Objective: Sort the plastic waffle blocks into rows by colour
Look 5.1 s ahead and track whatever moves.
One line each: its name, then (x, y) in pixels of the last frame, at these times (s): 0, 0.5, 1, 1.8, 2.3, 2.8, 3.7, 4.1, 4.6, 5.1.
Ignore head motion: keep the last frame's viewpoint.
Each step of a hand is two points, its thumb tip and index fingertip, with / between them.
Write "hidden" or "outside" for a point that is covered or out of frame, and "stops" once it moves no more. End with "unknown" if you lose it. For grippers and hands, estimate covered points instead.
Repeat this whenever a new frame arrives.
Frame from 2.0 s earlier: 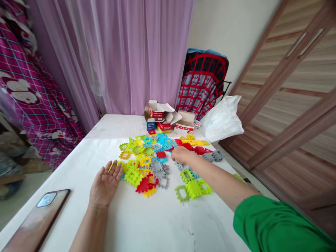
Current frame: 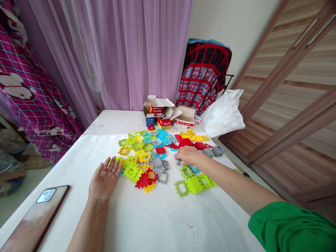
grey solid square waffle block: hidden hidden hidden (161, 177) (165, 178) (165, 180) (190, 177) (217, 150) (212, 150) (211, 150)
left hand: (104, 163)/(109, 159) (104, 163)/(109, 159) (105, 164)/(109, 159) (113, 162)/(118, 158) (165, 183)/(161, 184) (160, 179)/(156, 188) (169, 191)/(168, 188) (168, 191)/(168, 190) stops
right hand: (183, 164)/(178, 162) (183, 162)/(176, 160) (176, 163)/(171, 159) (162, 163)/(162, 163) (168, 178)/(164, 169) (170, 180)/(165, 171) (194, 185)/(187, 170) (219, 158)/(213, 147) (215, 156)/(208, 146) (216, 156)/(208, 145)

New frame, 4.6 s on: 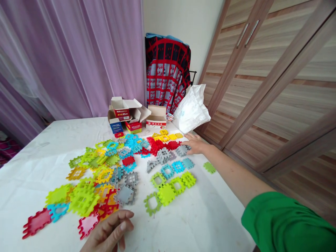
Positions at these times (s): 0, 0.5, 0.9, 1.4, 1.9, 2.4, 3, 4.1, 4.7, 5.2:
grey solid square waffle block: (124, 195) (124, 195) (124, 195) (124, 195) (123, 196) (118, 213) (122, 205) (182, 148) (182, 149) (190, 147)
left hand: (126, 224)/(132, 217) (126, 224)/(132, 218) (109, 213)/(117, 213) (74, 207)/(82, 202) (89, 206)/(98, 204) (113, 213)/(115, 212) (114, 211)/(111, 213) (119, 214)/(122, 212) (118, 214)/(121, 212) (118, 215)/(119, 221)
right hand: (188, 154)/(181, 145) (189, 154)/(180, 144) (178, 159)/(172, 154) (124, 212)/(125, 198) (125, 204)/(123, 200) (125, 204)/(119, 202) (124, 217)/(123, 195) (188, 152)/(181, 144) (188, 151)/(180, 145) (155, 174)/(150, 173)

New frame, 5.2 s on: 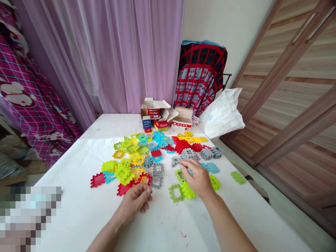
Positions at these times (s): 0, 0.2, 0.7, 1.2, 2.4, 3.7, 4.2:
grey lattice waffle block: (158, 169) (158, 169) (158, 169) (163, 168) (172, 181) (171, 163) (170, 162)
left hand: (153, 189)/(150, 196) (153, 189)/(149, 195) (150, 187)/(148, 199) (147, 183)/(147, 195) (166, 188)/(165, 182) (173, 164)/(172, 164) (173, 165)/(170, 164)
right hand: (183, 166)/(178, 165) (171, 175)/(166, 173) (165, 174)/(161, 171) (166, 174)/(165, 176) (182, 178)/(181, 181) (219, 165)/(215, 167) (217, 166)/(212, 168)

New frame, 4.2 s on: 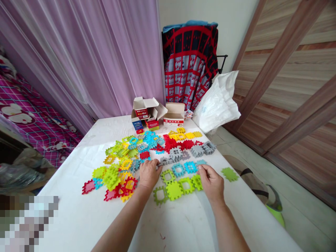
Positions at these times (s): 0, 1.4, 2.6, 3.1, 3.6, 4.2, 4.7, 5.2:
grey open-frame waffle block: (142, 185) (142, 185) (145, 182) (161, 190) (167, 190) (215, 144) (211, 144) (210, 145)
left hand: (161, 167)/(159, 166) (138, 168)/(139, 167) (141, 183)/(142, 182) (155, 193)/(156, 193) (160, 197)/(163, 194) (144, 195)/(145, 190) stops
right hand: (200, 167)/(198, 169) (200, 168)/(198, 168) (186, 177)/(184, 174) (167, 198)/(164, 181) (172, 197)/(168, 180) (222, 150)/(214, 141) (217, 146)/(208, 142) (217, 147)/(209, 142)

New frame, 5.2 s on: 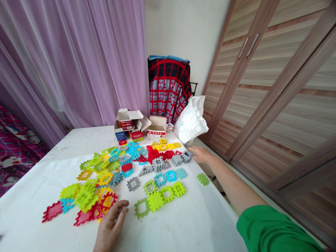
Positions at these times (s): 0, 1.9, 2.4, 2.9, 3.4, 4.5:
green solid square waffle block: (203, 179) (203, 179) (203, 179) (190, 184) (188, 185) (186, 187)
left hand: (126, 208)/(127, 205) (128, 197)/(130, 193) (129, 197)/(130, 194) (130, 197)/(131, 194) (128, 199)/(131, 196) (86, 204)/(78, 198)
right hand: (193, 156)/(187, 152) (189, 160)/(190, 157) (200, 181)/(203, 173) (189, 186)/(190, 181) (190, 185)/(190, 182) (194, 184)/(193, 182)

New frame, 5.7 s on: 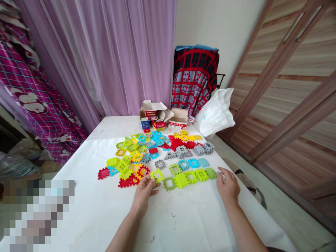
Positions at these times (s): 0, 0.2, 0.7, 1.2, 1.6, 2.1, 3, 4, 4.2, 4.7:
green lattice waffle block: (157, 176) (160, 178) (161, 183) (161, 185) (199, 171) (211, 172) (203, 172) (205, 176) stops
left hand: (156, 179)/(153, 180) (158, 181)/(154, 182) (160, 183)/(156, 184) (161, 185)/(159, 186) (160, 184)/(160, 184) (161, 185)/(160, 185) (162, 185)/(161, 185) (162, 185)/(160, 185) (151, 181)/(151, 181) (120, 168)/(116, 168)
right hand: (220, 174)/(218, 169) (200, 175)/(196, 171) (167, 189)/(163, 175) (167, 192)/(164, 179) (204, 176)/(200, 165) (210, 179)/(203, 168) (206, 182)/(194, 169) (188, 168)/(182, 167) (185, 173)/(181, 170) (188, 172)/(184, 171)

